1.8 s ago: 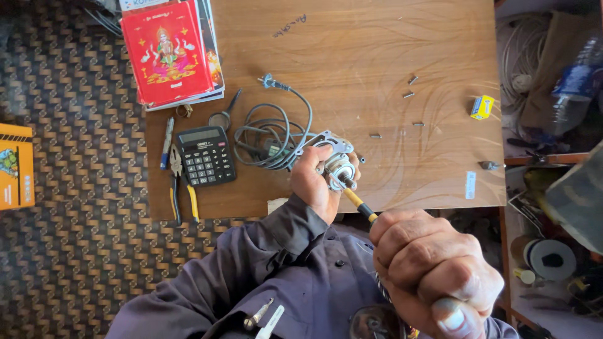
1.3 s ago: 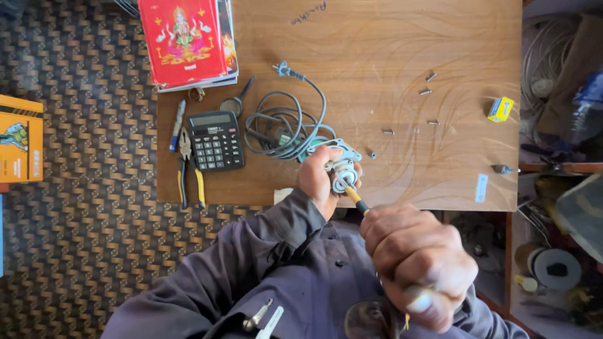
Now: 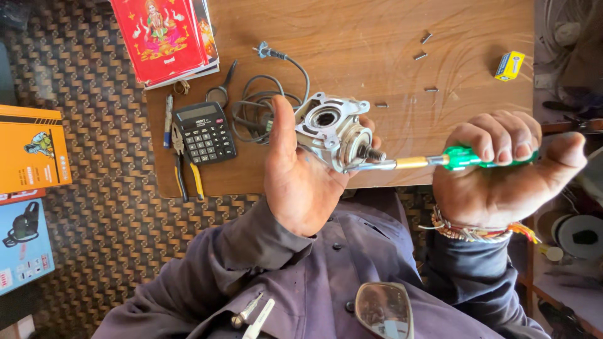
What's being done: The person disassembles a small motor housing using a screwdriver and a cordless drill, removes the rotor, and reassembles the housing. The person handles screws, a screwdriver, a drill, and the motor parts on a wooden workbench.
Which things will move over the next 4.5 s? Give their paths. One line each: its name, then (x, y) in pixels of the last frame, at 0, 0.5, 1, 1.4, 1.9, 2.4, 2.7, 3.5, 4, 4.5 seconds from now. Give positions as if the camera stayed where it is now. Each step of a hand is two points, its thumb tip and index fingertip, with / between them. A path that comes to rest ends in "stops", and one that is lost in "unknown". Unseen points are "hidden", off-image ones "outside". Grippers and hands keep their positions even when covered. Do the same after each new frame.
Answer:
silver metal gear housing: (334, 132) (350, 129) (343, 124) (347, 118) (411, 130) (428, 122) (429, 125) (438, 108) (418, 98) (429, 139)
green-handled screwdriver: (445, 160) (445, 156) (446, 146) (452, 134) (444, 119) (456, 104) stops
left hand: (273, 103)/(349, 108) (274, 104)/(363, 112) (272, 102)/(354, 104) (313, 91)/(345, 101) (414, 121)/(413, 130) (430, 132)/(414, 127) (429, 137)/(406, 130) (396, 75)/(399, 63) (391, 160)/(392, 152) (386, 216)/(383, 207)
right hand: (577, 144)/(527, 174) (555, 133)/(517, 162) (526, 136)/(504, 134) (471, 155)/(476, 156) (445, 140)/(457, 138) (464, 102)/(466, 93) (443, 62)/(444, 55) (454, 93)/(456, 83) (422, 110)/(421, 93) (428, 179)/(425, 175)

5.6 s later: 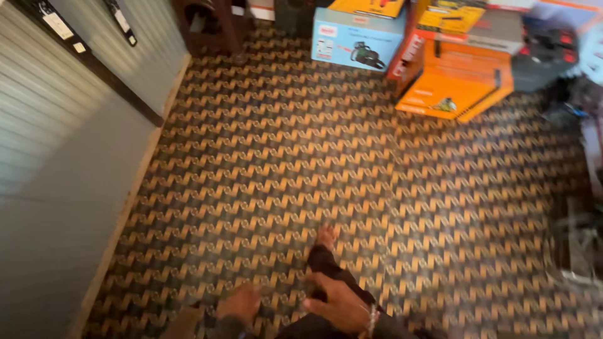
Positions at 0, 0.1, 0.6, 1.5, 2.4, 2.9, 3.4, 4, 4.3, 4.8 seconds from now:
gray plastic tool case with red latches: (294, 14) (294, 14) (294, 14) (431, 38) (280, 180) (210, 122) (234, 189) outside outside outside
left hand: (303, 273)/(301, 264) (288, 244)/(285, 240) (259, 173)/(256, 177) (272, 135)/(269, 141) (321, 189)/(306, 190) (304, 160)/(306, 164) (324, 168)/(338, 167) outside outside outside
right hand: (307, 306)/(304, 286) (298, 249)/(298, 230) (315, 160)/(320, 151) (454, 110)/(470, 121) (275, 176)/(279, 184) (265, 142)/(268, 147) (261, 225)/(273, 222) outside outside outside

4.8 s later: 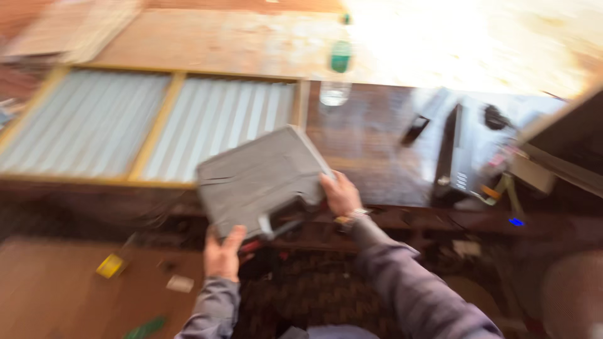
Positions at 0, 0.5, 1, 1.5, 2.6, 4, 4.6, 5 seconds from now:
gray plastic tool case with red latches: (266, 186) (263, 153) (266, 153) (276, 153) (290, 153) (305, 143) (313, 145) (296, 127)
black portable speaker: (424, 118) (443, 112) (440, 145) (434, 140) (449, 151) (489, 168) (489, 150) (462, 77)
left hand: (241, 227)/(229, 217) (234, 199)/(212, 194) (220, 196)/(208, 185) (236, 199)/(220, 191) (251, 196)/(237, 186) (268, 209)/(264, 194) (309, 231)/(286, 234) (320, 191)/(314, 164)
right hand: (325, 174)/(330, 170) (428, 125)/(447, 120) (459, 156)/(471, 139) (443, 140)/(459, 118) (461, 153)/(466, 139) (495, 171)/(508, 163) (477, 158)/(497, 148) (355, 149)/(352, 152)

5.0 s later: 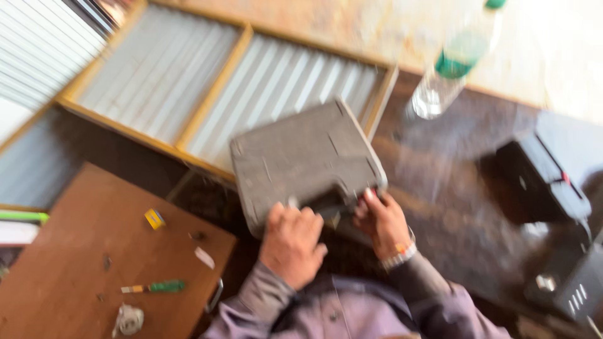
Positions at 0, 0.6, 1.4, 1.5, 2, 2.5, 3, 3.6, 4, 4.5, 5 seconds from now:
gray plastic tool case with red latches: (306, 165) (300, 182) (291, 142) (294, 146) (312, 157) (323, 149) (314, 154) (342, 202) stops
yellow cordless drill: hidden hidden (245, 140) (245, 140) (245, 140) (283, 140) (256, 132) (486, 49) (434, 41) (395, 99) (531, 115)
black battery pack with red button: hidden hidden (284, 133) (284, 133) (284, 133) (284, 133) (284, 133) (295, 144) (284, 134) (286, 132) (404, 178)
left hand: (325, 249)/(320, 220) (322, 254)/(318, 225) (212, 32)/(180, 18) (198, 21)/(179, 1) (226, 84)/(218, 80) (267, 216)/(263, 198) (302, 208)/(299, 197) (305, 167)/(281, 147) (258, 149)/(265, 134) (296, 156)/(304, 145) (303, 121)/(300, 117)
right hand: (369, 193)/(367, 195) (365, 192)/(358, 194) (366, 199)/(369, 184) (368, 203)/(370, 188) (322, 171)/(319, 159) (306, 142)/(303, 123) (300, 150)/(302, 126) (465, 119)/(473, 93) (425, 149)/(397, 130) (384, 172)/(366, 152) (540, 186)/(495, 165)

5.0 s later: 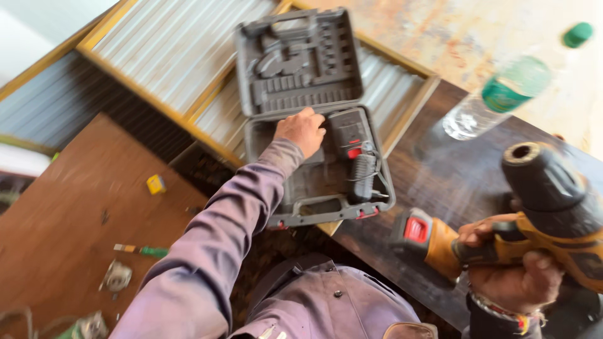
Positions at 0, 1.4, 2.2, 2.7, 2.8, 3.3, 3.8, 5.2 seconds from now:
yellow cordless drill: (556, 221) outside outside outside outside outside outside outside
black battery pack with red button: (413, 233) outside outside outside outside outside outside outside
left hand: (320, 130)/(318, 125) outside outside outside outside outside outside outside
right hand: (545, 262)/(506, 226) outside outside outside outside outside outside outside

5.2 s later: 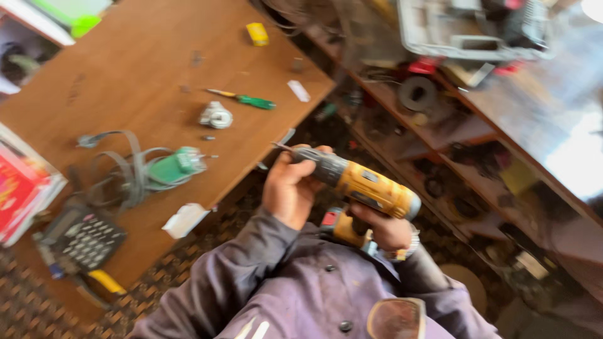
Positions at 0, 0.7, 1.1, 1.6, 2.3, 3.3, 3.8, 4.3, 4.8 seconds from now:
silver metal gear housing: (216, 116) (216, 116) (216, 116) (94, 43) outside (44, 67) (57, 74) (70, 80) (75, 80)
yellow cordless drill: (363, 186) (279, 163) (263, 165) (271, 169) (258, 154) (239, 171) (242, 170) (258, 183) (254, 184)
black battery pack with red button: (333, 223) (259, 194) (250, 196) (255, 199) (225, 175) (206, 183) (208, 188) (216, 197) (216, 194)
metal screwdriver bit: (283, 147) (217, 133) (204, 141) (217, 135) (189, 104) (162, 106) (162, 107) (180, 115) (180, 111)
left hand: (308, 164)/(309, 147) (182, 154)/(157, 123) (180, 151)/(159, 122) (189, 108)/(186, 70) (92, 75)/(111, 51) (89, 74)/(127, 60) (102, 87)/(127, 65) (111, 92)/(135, 70) (113, 89)/(139, 68)
right hand: (356, 211)/(353, 192) (271, 185)/(271, 172) (258, 187)/(257, 172) (262, 189)/(266, 174) (244, 178)/(244, 159) (221, 193)/(233, 164) (225, 195)/(230, 172) (235, 205)/(240, 185) (231, 206)/(240, 184)

